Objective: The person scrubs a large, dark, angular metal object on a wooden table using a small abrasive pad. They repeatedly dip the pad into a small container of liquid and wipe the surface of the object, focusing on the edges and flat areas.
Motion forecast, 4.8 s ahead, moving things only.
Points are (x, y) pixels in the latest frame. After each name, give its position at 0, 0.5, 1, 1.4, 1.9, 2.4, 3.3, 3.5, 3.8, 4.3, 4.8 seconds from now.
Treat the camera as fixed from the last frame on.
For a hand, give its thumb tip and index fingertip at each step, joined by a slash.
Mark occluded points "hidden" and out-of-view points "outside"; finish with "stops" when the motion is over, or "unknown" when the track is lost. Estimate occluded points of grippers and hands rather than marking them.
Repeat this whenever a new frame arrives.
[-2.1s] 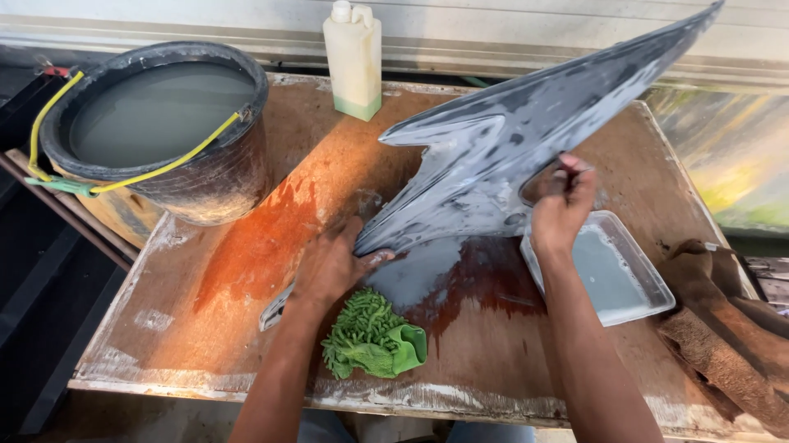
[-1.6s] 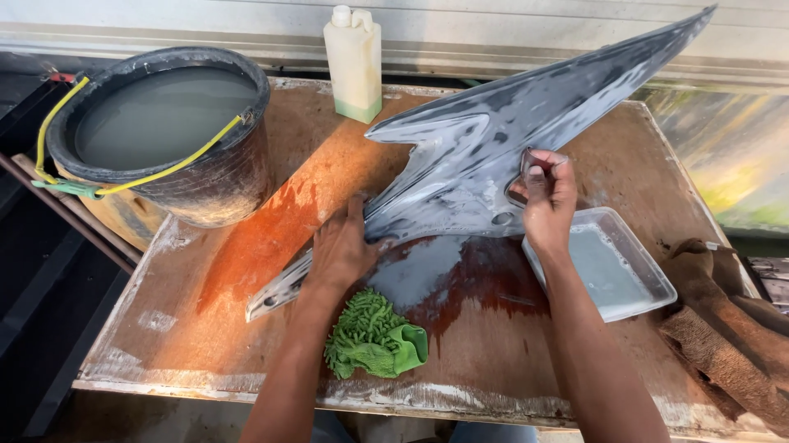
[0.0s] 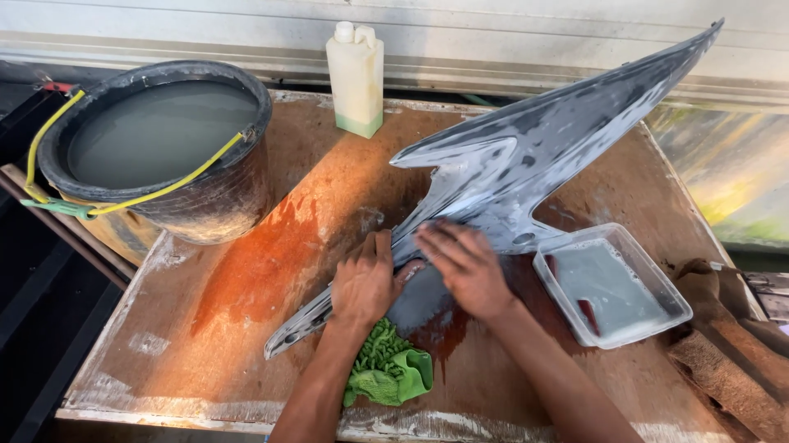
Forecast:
gray angular fairing panel: (518, 165) (519, 168) (532, 177) (531, 180) (536, 181) (531, 182) stops
small dark abrasive pad: (432, 226) (495, 191) (488, 204) (486, 213) (453, 221) (464, 212) (493, 203) (485, 206) (516, 189) (510, 195) (473, 225)
right hand: (441, 252)/(420, 238) (486, 225)/(464, 203) (488, 235)/(459, 208) (485, 240)/(458, 214) (468, 243)/(436, 228) (476, 238)/(446, 217) (494, 227)/(464, 214) (489, 233)/(460, 212) (514, 218)/(486, 195) (506, 223)/(480, 202) (468, 245)/(445, 226)

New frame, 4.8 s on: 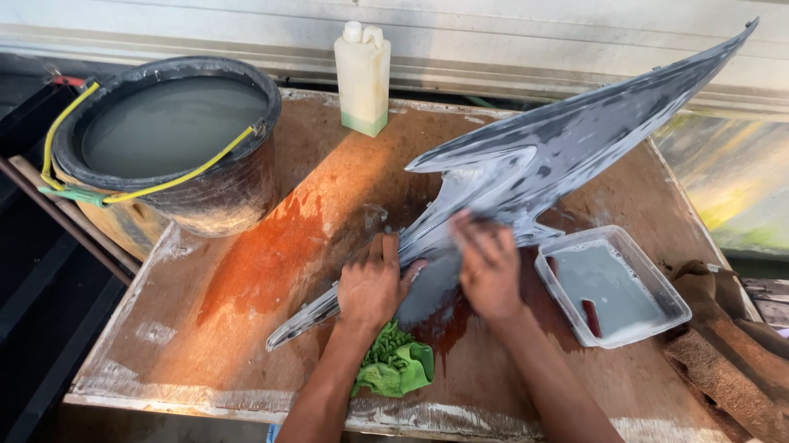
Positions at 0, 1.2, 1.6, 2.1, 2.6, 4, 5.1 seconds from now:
small dark abrasive pad: (476, 220) (511, 210) (510, 208) (488, 224) (444, 244) (464, 232) (549, 222)
right hand: (470, 240)/(448, 221) (497, 236)/(482, 209) (505, 235)/(484, 211) (481, 246)/(463, 223) (446, 273)/(431, 245) (464, 252)/(440, 234) (546, 237)/(545, 223)

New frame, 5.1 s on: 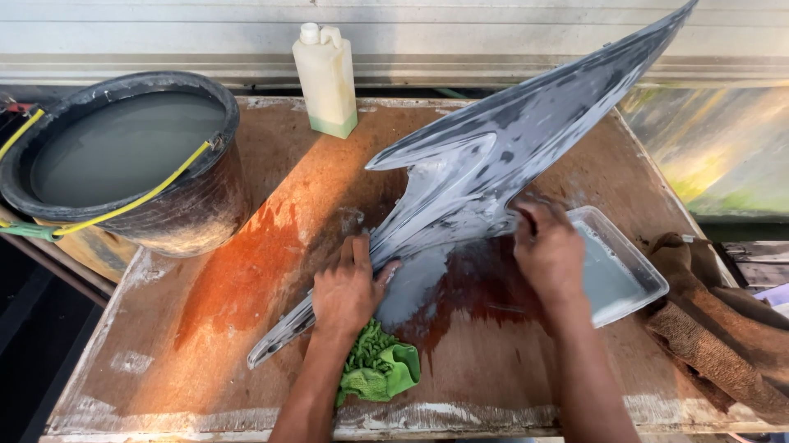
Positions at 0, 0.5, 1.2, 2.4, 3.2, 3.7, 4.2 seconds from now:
small dark abrasive pad: (523, 212) (530, 258) (553, 243) (465, 201) (419, 235) (444, 211) (453, 204)
clear rectangular plastic tub: (602, 266) (588, 267) (572, 272) stops
right hand: (521, 227)/(519, 213) (529, 268)/(521, 261) (529, 253)/(539, 243) (479, 215)/(455, 204) (415, 252)/(401, 240) (433, 240)/(418, 221) (447, 232)/(429, 216)

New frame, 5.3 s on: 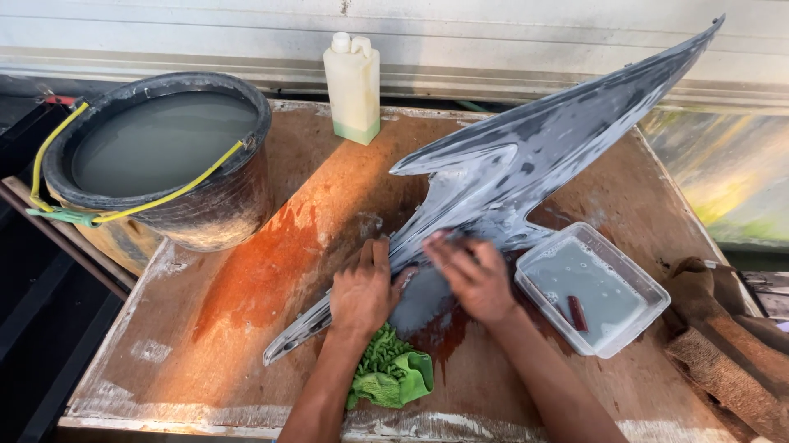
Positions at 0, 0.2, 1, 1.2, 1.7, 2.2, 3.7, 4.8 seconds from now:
small dark abrasive pad: (451, 239) (466, 228) (475, 227) (448, 243) (484, 220) (481, 225) (436, 253) (480, 222)
right hand: (449, 255)/(430, 243) (454, 247)/(437, 232) (460, 246)/(441, 229) (444, 260)/(427, 248) (464, 243)/(441, 231) (464, 243)/(445, 229) (433, 265)/(410, 251) (466, 244)/(442, 236)

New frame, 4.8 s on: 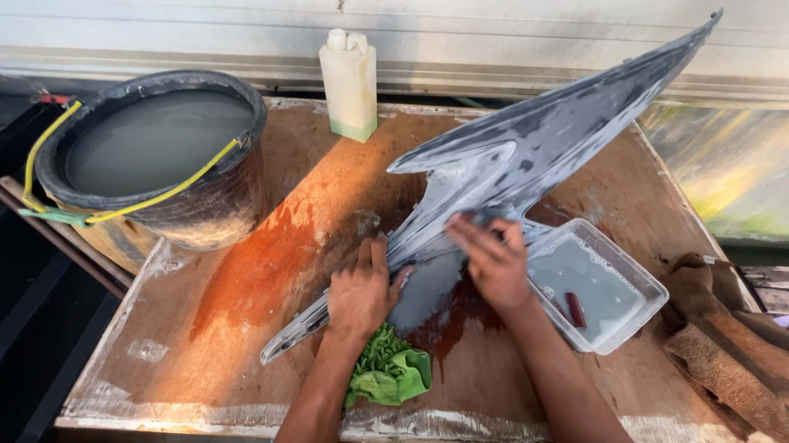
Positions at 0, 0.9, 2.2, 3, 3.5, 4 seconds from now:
small dark abrasive pad: (478, 221) (483, 218) (497, 203) (468, 197) (488, 194) (479, 187)
right hand: (464, 243)/(440, 235) (462, 241)/(439, 232) (486, 225)/(460, 204) (453, 236)/(438, 210) (462, 222)/(465, 200) (478, 219)/(461, 197)

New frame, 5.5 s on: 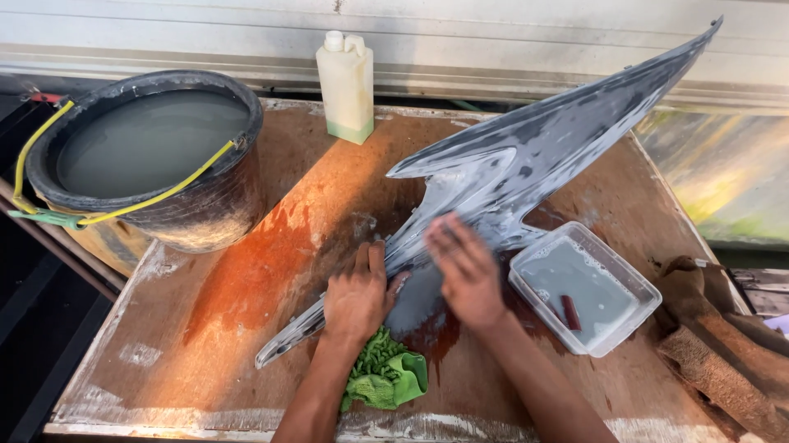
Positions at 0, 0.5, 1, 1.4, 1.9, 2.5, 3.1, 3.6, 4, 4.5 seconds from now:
small dark abrasive pad: (444, 223) (454, 223) (489, 204) (496, 201) (501, 199) (481, 208) (460, 219) (486, 204) (485, 208) (488, 183)
right hand: (448, 250)/(430, 228) (458, 238)/(437, 226) (478, 225)/(456, 208) (487, 226)/(462, 208) (489, 222)/(468, 203) (478, 221)/(460, 206) (464, 230)/(446, 212) (484, 226)/(463, 198) (481, 229)/(456, 205) (489, 209)/(467, 193)

